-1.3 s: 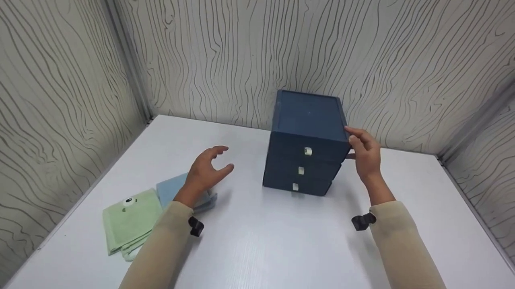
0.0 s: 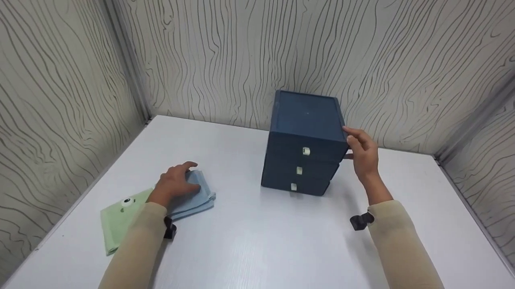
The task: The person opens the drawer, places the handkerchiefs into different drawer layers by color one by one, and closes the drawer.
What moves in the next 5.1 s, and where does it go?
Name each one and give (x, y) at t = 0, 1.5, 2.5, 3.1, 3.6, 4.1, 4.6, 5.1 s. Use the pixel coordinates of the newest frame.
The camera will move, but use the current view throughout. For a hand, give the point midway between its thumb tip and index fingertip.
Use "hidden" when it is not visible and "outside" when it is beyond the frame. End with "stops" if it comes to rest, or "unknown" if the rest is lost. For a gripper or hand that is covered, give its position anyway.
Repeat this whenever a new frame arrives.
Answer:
left hand: (204, 182) (204, 181) (223, 176) (250, 181) (276, 184) (299, 181) (306, 180) (307, 179)

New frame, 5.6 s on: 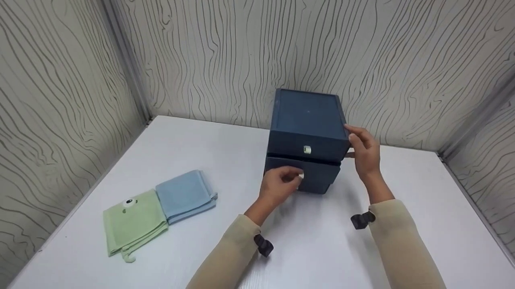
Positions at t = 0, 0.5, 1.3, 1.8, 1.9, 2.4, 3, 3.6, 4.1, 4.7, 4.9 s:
navy drawer with white handle: (303, 172) (302, 176) (303, 182) (304, 187) (304, 188) (305, 191) stops
left hand: (308, 183) (308, 190) (308, 203) (308, 212) (308, 213) (310, 222) (311, 228) (309, 225) (294, 206) (268, 186) (261, 180)

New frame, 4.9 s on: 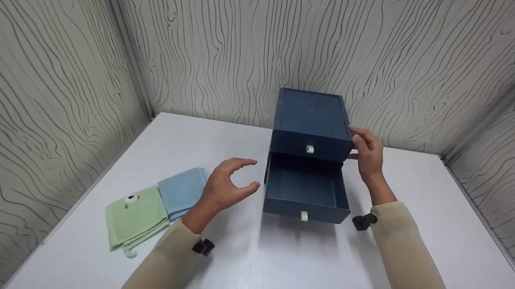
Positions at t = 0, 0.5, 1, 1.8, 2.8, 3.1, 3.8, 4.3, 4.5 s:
light blue handkerchief: (183, 192) (183, 192) (183, 192) (192, 197) (193, 195) (193, 194) (200, 190) (211, 176) (216, 169)
left hand: (263, 179) (231, 166) (214, 175) (209, 183) (208, 180) (208, 180) (212, 172) (223, 160) (228, 156)

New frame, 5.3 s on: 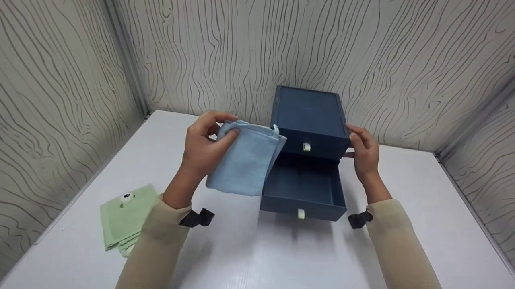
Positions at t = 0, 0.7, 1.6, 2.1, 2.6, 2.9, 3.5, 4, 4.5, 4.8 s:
light blue handkerchief: (245, 159) (290, 174) (308, 178) (276, 179) (273, 183) (278, 180) (283, 178) stops
left hand: (243, 133) (288, 145) (308, 150) (272, 153) (271, 160) (274, 161) (280, 160) (273, 181) (272, 192) (279, 189)

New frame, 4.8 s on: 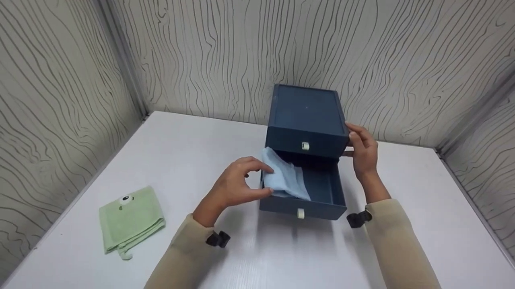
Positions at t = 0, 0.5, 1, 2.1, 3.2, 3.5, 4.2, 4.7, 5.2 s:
light blue handkerchief: (284, 177) (298, 178) (302, 178) (296, 175) (296, 175) (296, 175) (296, 175) (296, 175) hidden
navy drawer with white handle: (312, 192) (312, 192) (312, 192) (312, 192) (303, 205) (303, 205) (304, 198) (303, 184) (302, 174)
left hand: (278, 189) (292, 189) (294, 187) (296, 212) (308, 225) (309, 224) (308, 213) (308, 199) (308, 188)

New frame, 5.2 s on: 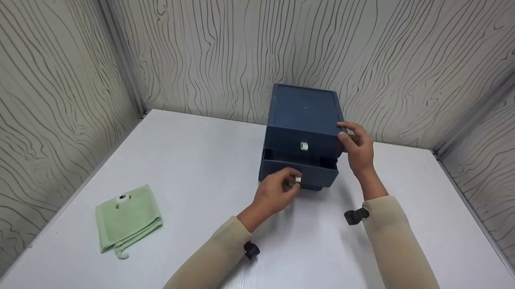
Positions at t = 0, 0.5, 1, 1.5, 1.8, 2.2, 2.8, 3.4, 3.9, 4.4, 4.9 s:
navy drawer with white handle: (308, 188) (308, 188) (308, 188) (308, 188) (295, 181) (295, 181) (295, 182) (294, 186) (295, 191) (295, 197) (295, 201)
left hand: (306, 188) (307, 183) (306, 179) (297, 185) (298, 190) (300, 191) (299, 194) (300, 204) (300, 212) (301, 224) (299, 232)

